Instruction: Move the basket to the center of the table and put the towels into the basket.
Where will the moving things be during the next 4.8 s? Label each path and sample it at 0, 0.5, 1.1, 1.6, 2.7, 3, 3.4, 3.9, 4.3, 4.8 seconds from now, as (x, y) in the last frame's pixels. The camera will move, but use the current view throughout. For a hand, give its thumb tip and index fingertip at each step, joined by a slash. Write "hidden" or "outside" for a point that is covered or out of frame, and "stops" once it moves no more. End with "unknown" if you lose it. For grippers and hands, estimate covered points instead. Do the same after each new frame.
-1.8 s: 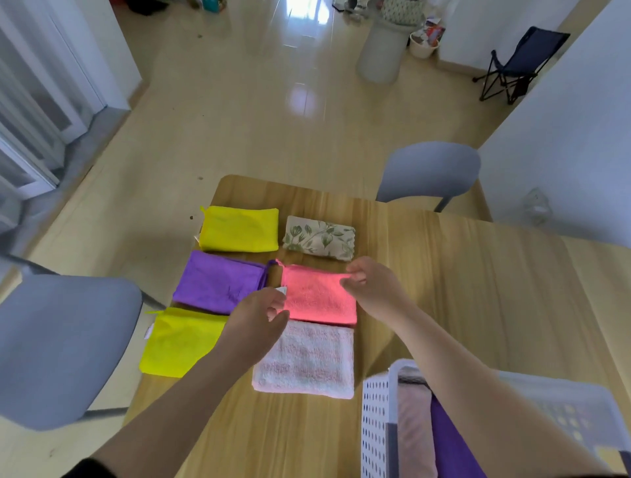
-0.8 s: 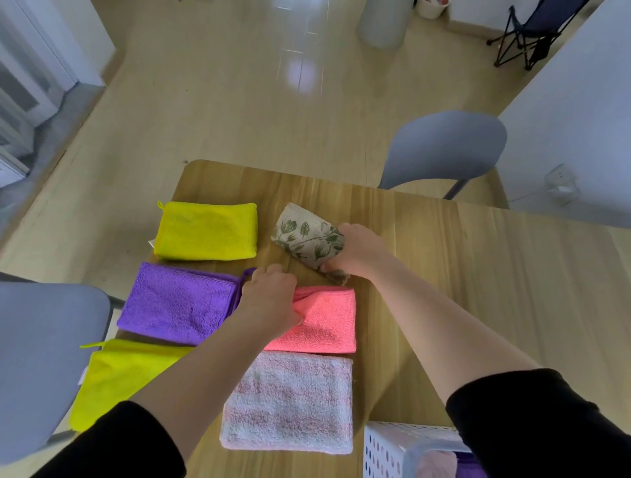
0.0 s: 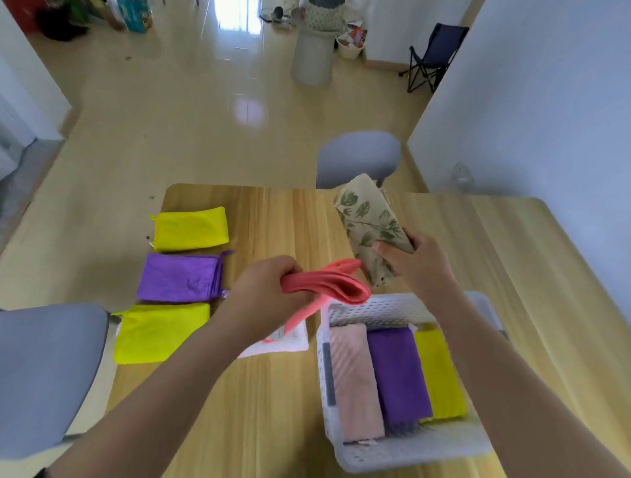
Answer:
beige leaf-print towel: (371, 227) (511, 366) (459, 371) (453, 364) (448, 380) (471, 397) hidden hidden hidden hidden
coral pink towel: (320, 289) (426, 392) (434, 382) (413, 370) (413, 369) (423, 360) (448, 378) (441, 374) stops
left hand: (319, 287)/(301, 287) (421, 369)/(395, 373) (414, 369)/(402, 366) (392, 357)/(377, 352) (397, 358)/(383, 353) (414, 368)/(393, 353) (437, 358)/(430, 371) (425, 360)/(417, 348) (424, 359)/(399, 322) (419, 341)/(397, 323)
right hand: (374, 243)/(377, 240) (506, 372)/(503, 375) (470, 385)/(458, 375) (472, 383)/(468, 373) (455, 384)/(436, 345) (455, 350)/(442, 355) (458, 368)/(452, 359) (472, 375)/(478, 331) (480, 369)/(478, 323) (455, 373)/(443, 327)

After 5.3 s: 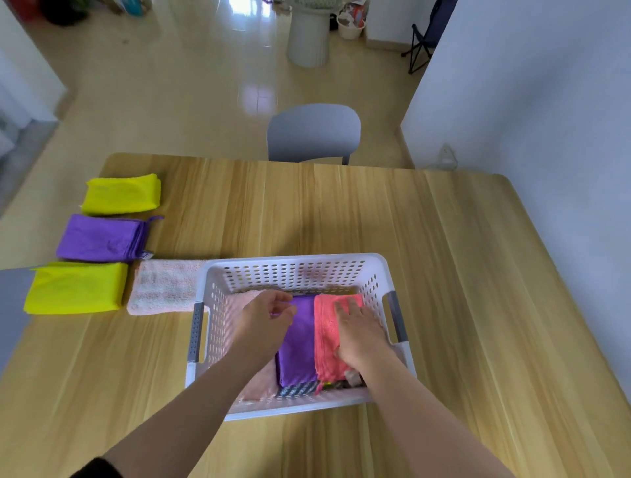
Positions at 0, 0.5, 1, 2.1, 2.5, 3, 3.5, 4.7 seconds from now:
coral pink towel: (332, 336) (348, 327) stops
pale pink and white striped towel: (166, 286) (166, 286) (166, 286) (174, 291) (161, 338) (161, 339) (151, 328) (278, 341)
yellow towel: (77, 288) (77, 288) (77, 288) (84, 291) (89, 305) (88, 323) (67, 315) (172, 318)
left hand: (293, 307)/(292, 300) (196, 331)/(202, 320) (22, 345)/(26, 332) (82, 289)/(81, 270) (87, 294)/(79, 273) (82, 306)/(73, 301) (47, 284)/(43, 295) (138, 291)/(150, 300)
right hand: (346, 341)/(337, 292) (274, 334)/(277, 293) (95, 325)/(102, 296) (156, 295)/(175, 257) (138, 328)/(183, 291) (141, 327)/(174, 314) (146, 301)/(157, 306) (272, 320)/(294, 332)

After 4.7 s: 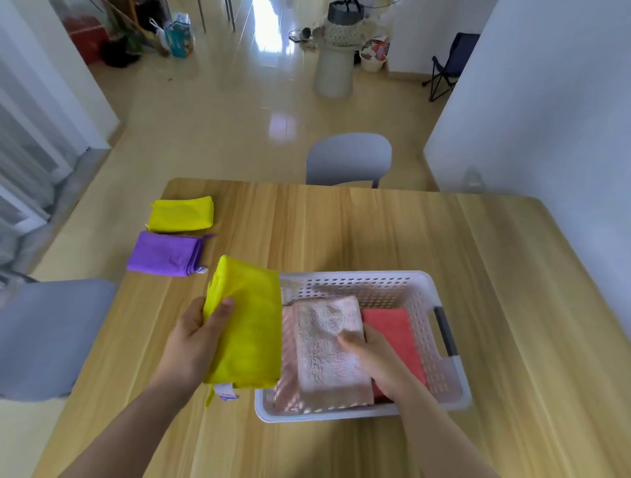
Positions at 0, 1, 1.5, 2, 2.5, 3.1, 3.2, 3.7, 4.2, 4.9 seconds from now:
pale pink and white striped towel: (331, 352) (368, 348) (366, 346) (343, 345) (326, 348) (332, 357) (329, 357) (334, 355) (329, 356) (338, 355)
yellow towel: (246, 323) (242, 327) (246, 325) (229, 326) (219, 326) (228, 323) (231, 323) (233, 324) (228, 325) (303, 324)
left hand: (230, 296)/(231, 306) (228, 297)/(230, 308) (234, 296)/(231, 308) (221, 293)/(217, 312) (208, 293)/(205, 312) (214, 295)/(213, 313) (223, 291)/(215, 314) (218, 297)/(220, 311) (218, 294)/(215, 314) (291, 297)/(287, 305)
right hand: (330, 330)/(345, 344) (376, 336)/(376, 333) (375, 336)/(378, 324) (341, 345)/(346, 339) (309, 350)/(318, 342) (349, 336)/(356, 349) (343, 342)/(361, 345) (355, 324)/(362, 333) (306, 371)/(324, 306) (359, 329)/(349, 330)

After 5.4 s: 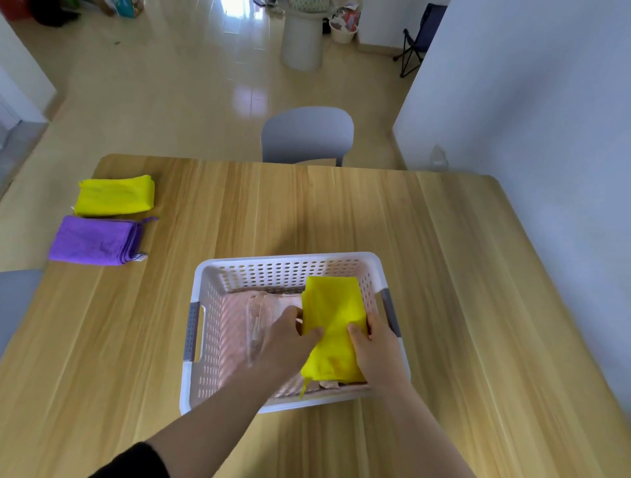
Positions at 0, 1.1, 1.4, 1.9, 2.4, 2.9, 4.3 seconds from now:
yellow towel: (333, 328) (336, 329) (336, 328) (348, 324) stops
purple towel: (96, 241) (96, 241) (96, 241) (96, 241) (96, 241) (96, 241) (146, 271)
left hand: (322, 323)/(310, 319) (301, 317)/(305, 320) (274, 319)/(279, 321) (223, 318)/(231, 318) (6, 326)/(18, 321) outside (104, 222)/(105, 206)
right hand: (352, 319)/(356, 305) (338, 336)/(330, 288) (332, 334)/(323, 287) (299, 308)/(302, 276) (102, 289)/(102, 273) (75, 279)/(83, 264) (151, 276)/(172, 264)

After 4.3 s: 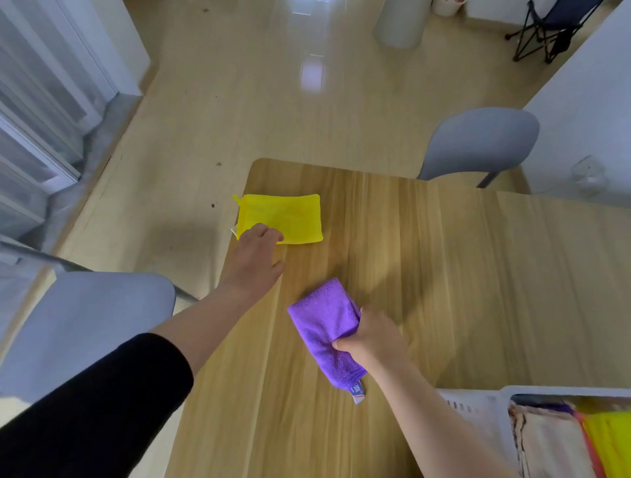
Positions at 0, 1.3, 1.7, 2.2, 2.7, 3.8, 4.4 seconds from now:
purple towel: (327, 331) outside outside outside outside outside outside
yellow towel: (280, 218) (246, 446) outside outside outside (514, 477) (496, 470)
left hand: (281, 261)/(279, 238) outside outside outside outside outside outside/(536, 430)
right hand: (335, 340)/(354, 323) outside outside outside outside outside outside

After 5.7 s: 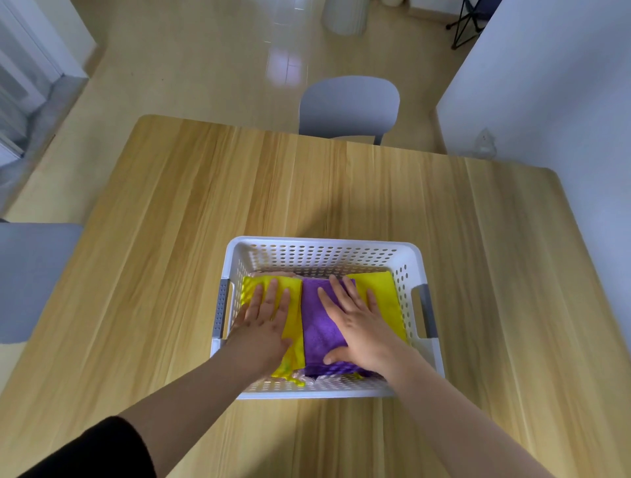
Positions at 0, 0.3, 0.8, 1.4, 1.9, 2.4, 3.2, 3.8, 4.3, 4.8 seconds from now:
white perforated plastic basket: (325, 318) (325, 318) (325, 318) (326, 317) (322, 333) (305, 400) outside outside outside outside
left hand: (294, 333)/(283, 283) (304, 341)/(289, 288) (297, 312)/(297, 284) (231, 316)/(222, 328) (218, 303)/(210, 328) (209, 327)/(198, 351) outside outside outside outside
right hand: (320, 356)/(321, 283) (318, 354)/(322, 285) (350, 318)/(356, 284) (410, 319)/(416, 312) (431, 336)/(429, 357) (429, 446)/(419, 470) outside unknown

